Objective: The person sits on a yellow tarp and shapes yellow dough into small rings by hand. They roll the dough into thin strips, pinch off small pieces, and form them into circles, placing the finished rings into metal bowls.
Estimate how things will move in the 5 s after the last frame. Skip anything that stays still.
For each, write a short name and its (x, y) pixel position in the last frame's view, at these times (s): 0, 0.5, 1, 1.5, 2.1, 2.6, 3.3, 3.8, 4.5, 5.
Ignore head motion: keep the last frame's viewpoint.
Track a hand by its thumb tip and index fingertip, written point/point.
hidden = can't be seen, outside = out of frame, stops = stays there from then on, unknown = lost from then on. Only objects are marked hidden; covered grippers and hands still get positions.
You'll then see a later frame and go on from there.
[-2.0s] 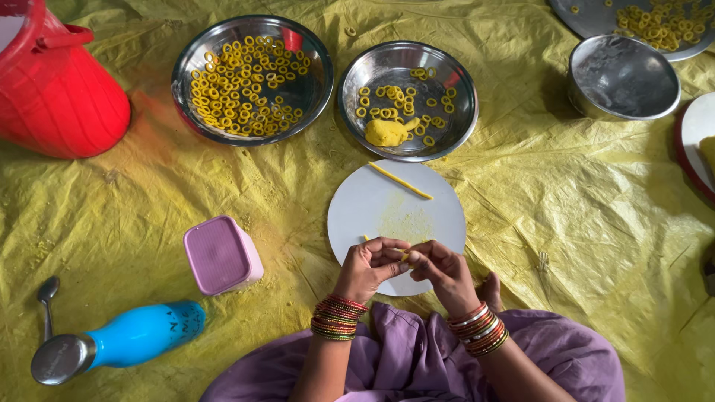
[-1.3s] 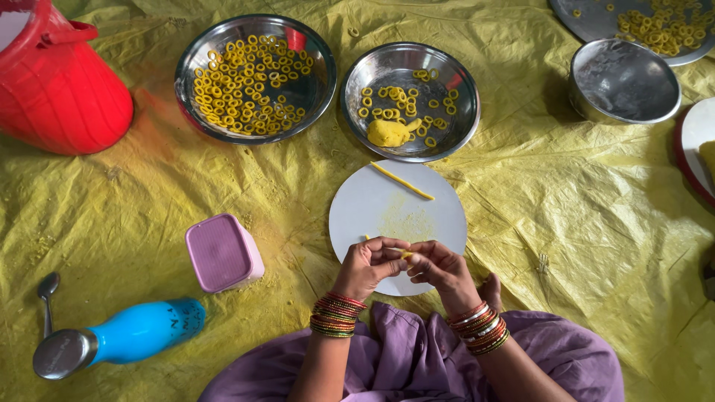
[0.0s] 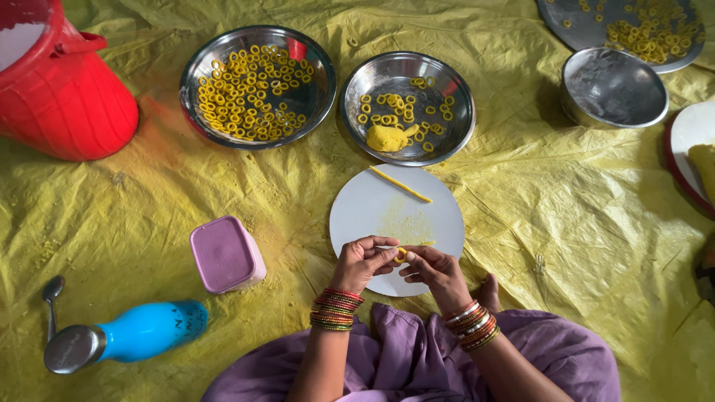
yellow dough ring: (401, 255) (402, 253) (452, 130) hidden hidden hidden hidden hidden hidden hidden
thin yellow dough strip: (402, 243) (402, 243) (402, 243) (402, 243) (397, 245) (395, 244) (382, 243) (388, 243) (401, 255) (403, 252)
left hand: (395, 252)/(398, 244) (383, 262)/(398, 243) (366, 256)/(373, 241) (371, 251)/(373, 250) (376, 244)/(374, 233) (387, 254)/(386, 233) (370, 239)/(365, 224) (383, 241)/(380, 222) (386, 248)/(396, 225) (375, 244)/(368, 217)
right hand: (413, 256)/(402, 251) (412, 253)/(403, 249) (467, 128)/(454, 142) (457, 209)/(447, 200) (394, 267)/(395, 237) (410, 240)/(406, 231) (395, 255)/(387, 245) (396, 248)/(387, 244) (398, 248)/(389, 250) (403, 243)/(392, 245)

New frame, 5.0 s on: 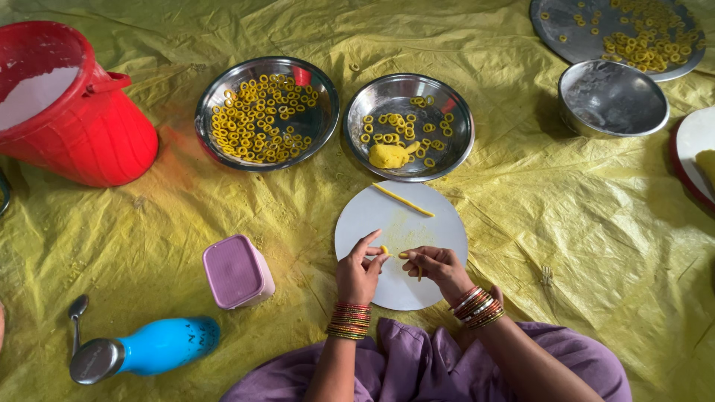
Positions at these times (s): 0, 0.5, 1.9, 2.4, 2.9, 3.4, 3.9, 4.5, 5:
thin yellow dough strip: (413, 264) (440, 246) hidden (411, 270) (411, 270) (412, 269) (406, 258) (403, 258) (399, 262)
yellow dough ring: (384, 250) (372, 242) (401, 259) (411, 260) hidden hidden hidden hidden hidden
left hand: (385, 256)/(378, 230) (378, 249)/(365, 228) (394, 261)/(389, 241) (394, 259)/(391, 241) (406, 274)/(405, 267) (405, 267)/(404, 263) (400, 261)/(403, 251) (399, 261)/(401, 252) (392, 254)/(394, 247)
right hand: (413, 254)/(403, 257) (440, 234)/(431, 235) (416, 249)/(401, 256) (423, 257)/(417, 255) (428, 189)/(420, 176) (424, 275)/(421, 261) (410, 273)/(412, 252) (405, 270)/(404, 258) (406, 272)/(399, 268)

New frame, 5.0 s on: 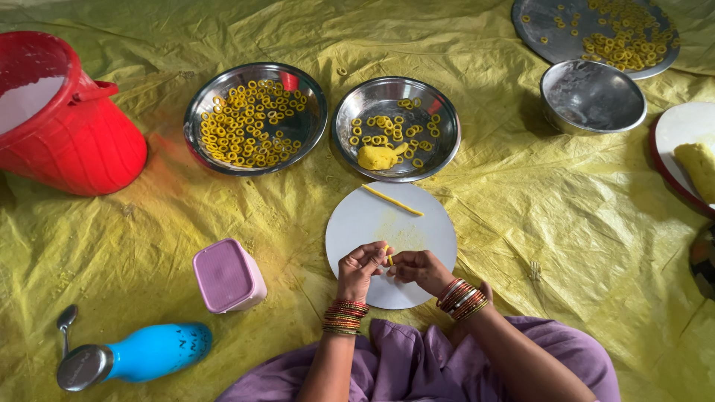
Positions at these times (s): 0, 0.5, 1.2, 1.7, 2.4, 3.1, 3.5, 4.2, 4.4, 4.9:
thin yellow dough strip: (392, 200) (392, 200) (392, 200) (392, 200) (392, 200) (392, 200) (385, 213) (405, 252) stops
yellow dough ring: hidden hidden (372, 248) (381, 253) (397, 262) hidden hidden hidden hidden hidden
left hand: (383, 251)/(385, 245) (384, 260)/(396, 245) (366, 250)/(364, 235) (384, 259)/(373, 240) (389, 257)/(384, 241) (392, 269)/(391, 267) (388, 269)/(392, 265) (399, 267)/(397, 265) stops
right hand: (397, 270)/(390, 266) (399, 267)/(391, 266) (401, 268)/(399, 251) (409, 262)/(404, 259) (403, 255)/(397, 256) (402, 209)/(402, 182) (414, 229)/(412, 218) (436, 271)/(439, 262) (434, 256)/(442, 253) (417, 261)/(426, 253)

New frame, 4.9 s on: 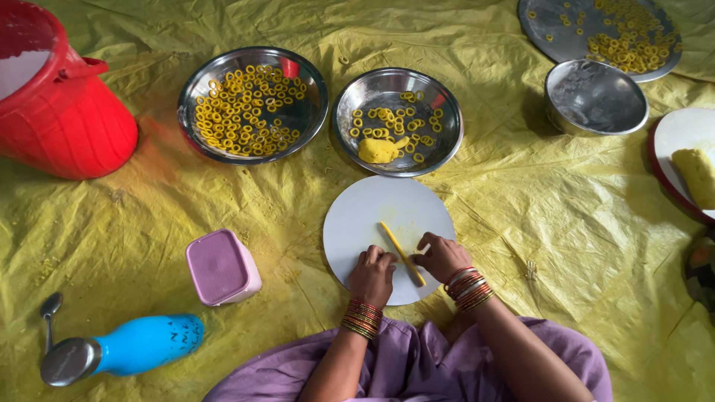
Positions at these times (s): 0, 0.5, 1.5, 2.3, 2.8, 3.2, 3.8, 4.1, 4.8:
thin yellow dough strip: (402, 254) (402, 249) (417, 246) (393, 247) (396, 254) (400, 254) (400, 259) (401, 258) (399, 243)
left hand: (395, 268)/(395, 262) (391, 263)/(391, 262) (399, 258)/(398, 250) (382, 247)/(384, 235) (391, 247)/(385, 230) (390, 250)/(391, 234) (385, 252)/(393, 242) (383, 251)/(391, 242) (381, 244)/(376, 229)
right hand: (413, 260)/(422, 251) (408, 253)/(411, 250) (423, 241)/(419, 246) (406, 265)/(401, 256) (399, 262)/(395, 261) (403, 258)/(394, 257) (405, 258)/(397, 260) (404, 256)/(397, 259) (404, 248)/(403, 240)

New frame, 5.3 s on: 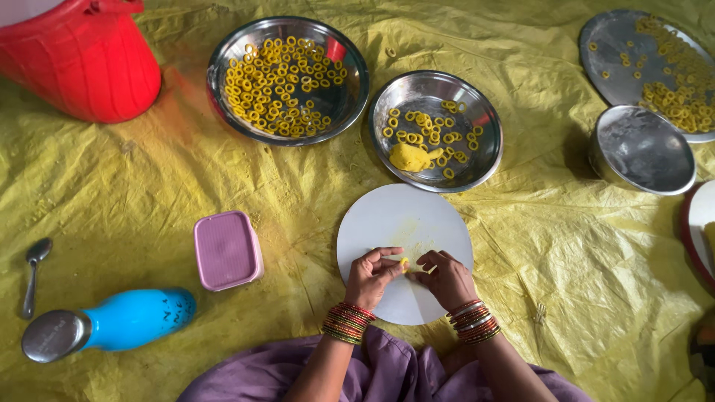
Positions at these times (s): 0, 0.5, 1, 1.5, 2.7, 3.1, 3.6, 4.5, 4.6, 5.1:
thin yellow dough strip: (423, 269) (420, 284) hidden hidden (413, 279) (410, 275) (405, 266) (411, 271) stops
left hand: (401, 266)/(402, 251) (398, 270)/(399, 248) (400, 269)/(398, 250) (392, 260)/(390, 248) (396, 278)/(402, 260) (404, 277)/(408, 265) (394, 262)/(392, 250) (408, 272)/(411, 254) (410, 276)/(415, 256) (397, 273)/(399, 251)
right hand: (413, 276)/(422, 265) (426, 265)/(424, 259) (418, 269)/(403, 267) (414, 273)/(407, 270) (415, 284)/(417, 277) (418, 268)/(413, 270) (416, 272)/(409, 269) (413, 274)/(405, 278) (413, 275)/(406, 280) (416, 273)/(405, 272)

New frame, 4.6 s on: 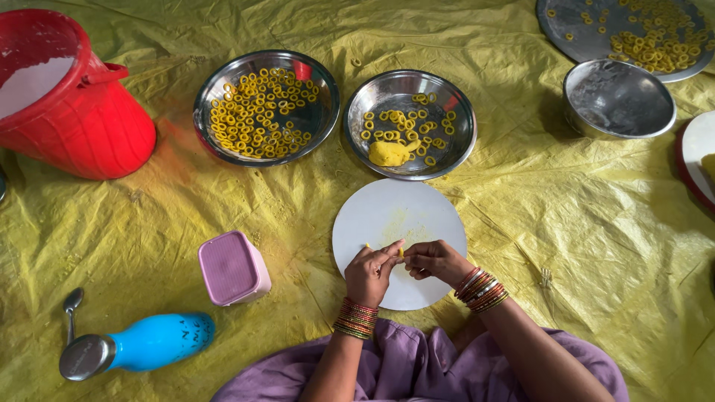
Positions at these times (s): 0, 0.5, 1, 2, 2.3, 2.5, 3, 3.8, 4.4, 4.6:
thin yellow dough strip: (402, 257) (404, 256) (417, 251) (417, 261) stops
yellow dough ring: hidden hidden (386, 247) (391, 254) (395, 258) (394, 257) (396, 255) (414, 237) hidden hidden
left hand: (401, 257)/(402, 238) (393, 259)/(391, 238) (387, 252)/(382, 237) (386, 249)/(383, 231) (391, 252)/(386, 234) (385, 247)/(385, 233) (383, 245)/(385, 235) (389, 244)/(388, 236) (376, 263)/(356, 252) (373, 259)/(367, 255)
right hand: (409, 258)/(404, 265) (411, 255)/(402, 256) (418, 251)/(418, 241) (424, 247)/(418, 241) (410, 251)/(397, 243) (403, 253)/(395, 254) (405, 252)/(400, 252) (423, 229)/(410, 233) (419, 251)/(418, 232) (417, 258)/(409, 253)

